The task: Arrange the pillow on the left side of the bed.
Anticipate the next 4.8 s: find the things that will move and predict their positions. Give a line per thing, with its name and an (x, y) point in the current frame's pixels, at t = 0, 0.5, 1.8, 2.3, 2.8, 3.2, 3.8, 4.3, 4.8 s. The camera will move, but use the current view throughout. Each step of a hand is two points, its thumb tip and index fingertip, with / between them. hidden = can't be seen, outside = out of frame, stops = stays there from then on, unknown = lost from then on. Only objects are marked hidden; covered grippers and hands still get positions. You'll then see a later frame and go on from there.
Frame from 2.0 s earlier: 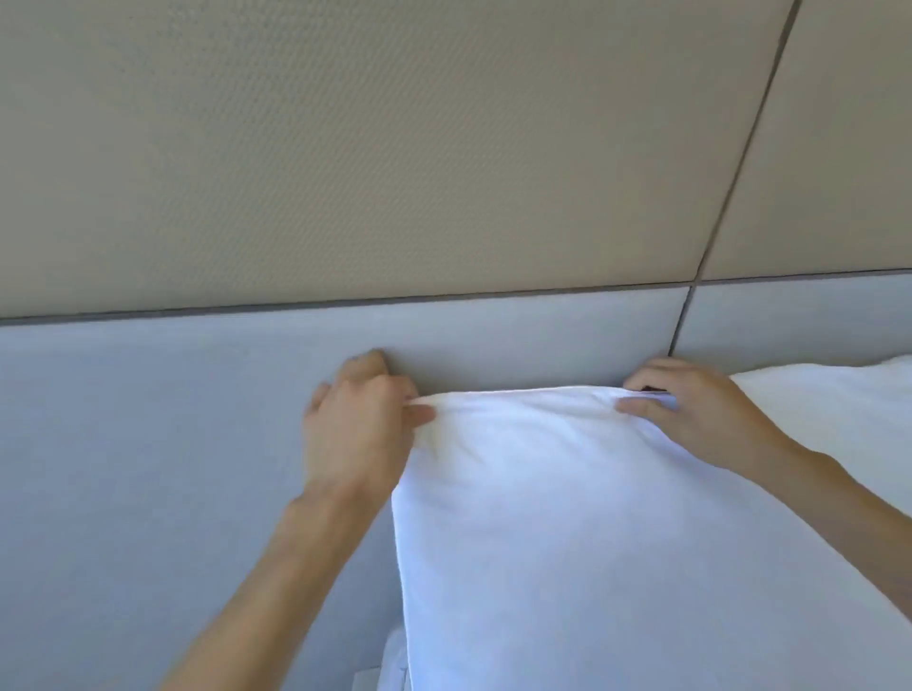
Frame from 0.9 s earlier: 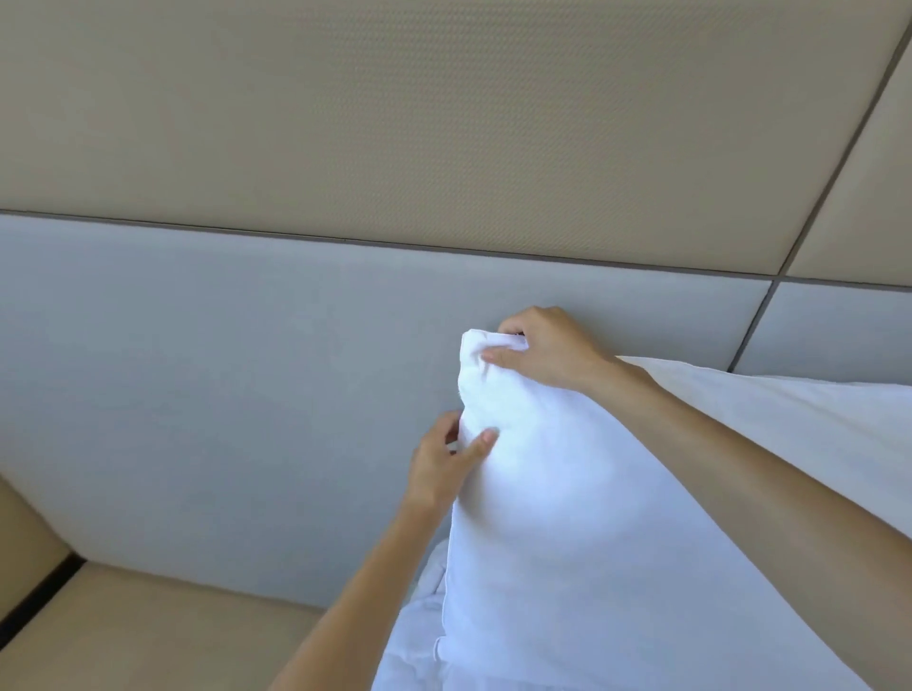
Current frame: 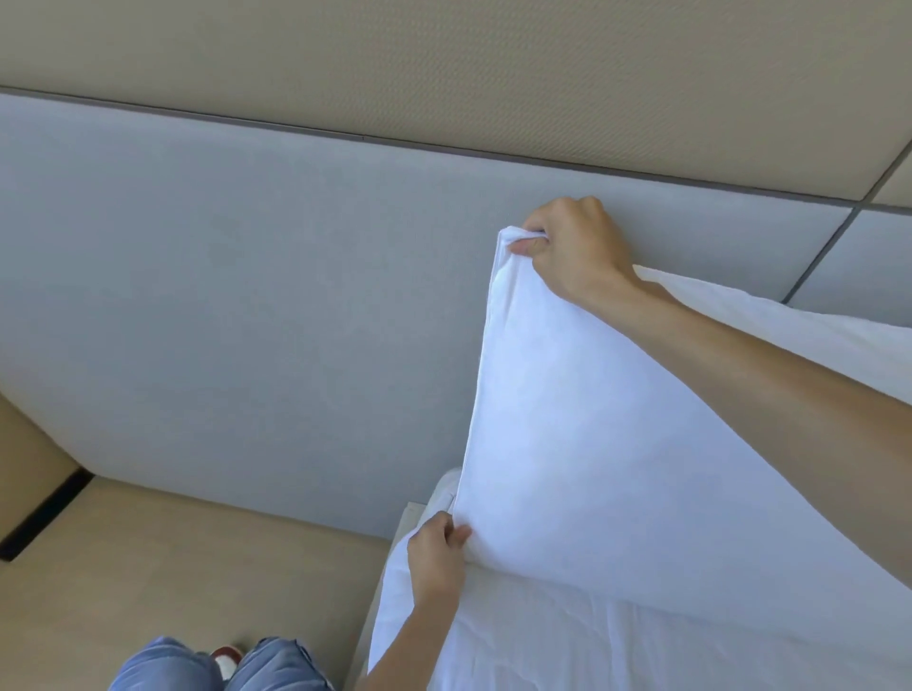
white pillow: (705, 463) (738, 465) (764, 481) (770, 467) (802, 461) (821, 451) (871, 456) (897, 465) (879, 465)
left hand: (456, 535)/(443, 549) (486, 518)/(496, 484) (834, 330)/(807, 321) outside/(869, 317) outside outside outside outside outside
right hand: (532, 241)/(563, 244) (593, 274)/(582, 257) outside outside outside outside outside outside outside

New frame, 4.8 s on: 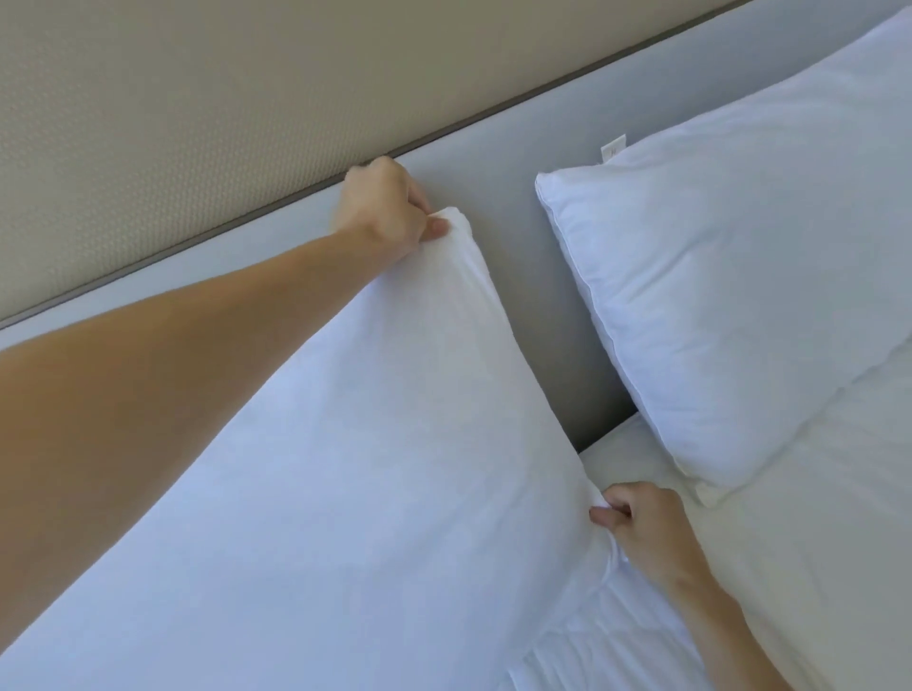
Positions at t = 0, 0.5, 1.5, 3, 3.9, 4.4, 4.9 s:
white pillow: (314, 506) (302, 529) (172, 631) (137, 655) (276, 560) stops
white pillow with tag: (762, 256) (762, 256) (762, 256) (762, 256) (762, 256) (762, 252) (730, 255)
left hand: (441, 219)/(428, 229) (451, 208)/(447, 197) outside outside (399, 269)/(410, 285) (588, 178)/(562, 202) (488, 178)/(467, 196)
right hand: (596, 517)/(637, 523) (627, 536)/(640, 543) (258, 643)/(256, 687) (434, 561)/(458, 546) (657, 482)/(700, 516) (689, 515)/(716, 510) (637, 515)/(653, 528)

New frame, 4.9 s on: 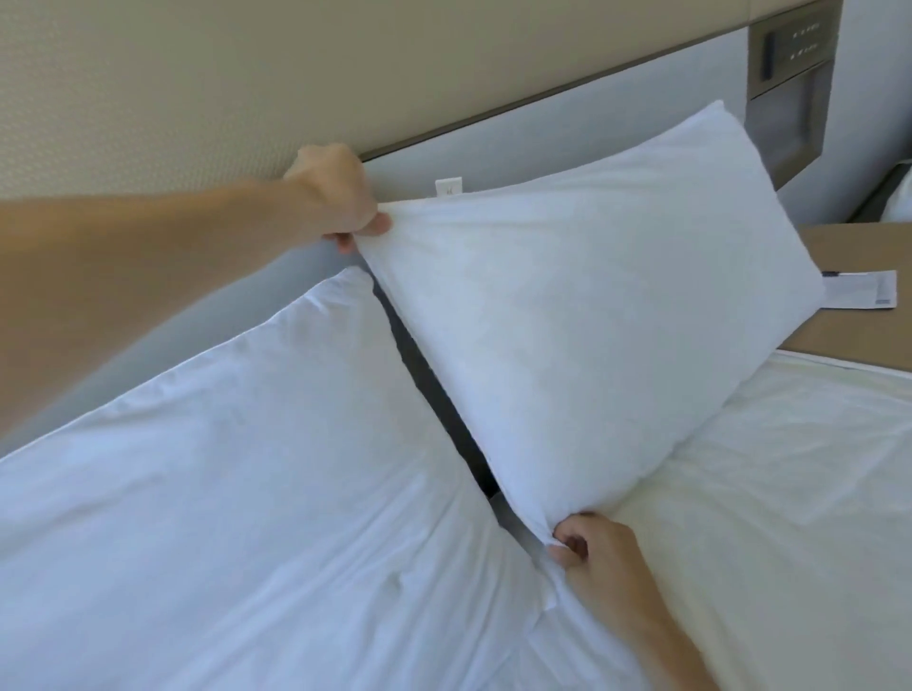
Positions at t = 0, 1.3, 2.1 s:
white pillow: (242, 527) (165, 612) hidden
white pillow with tag: (606, 299) (573, 325) (573, 325)
left hand: (381, 217)/(358, 235) (289, 315)/(298, 293) unknown
right hand: (550, 555)/(564, 568) (535, 619)/(554, 615) outside

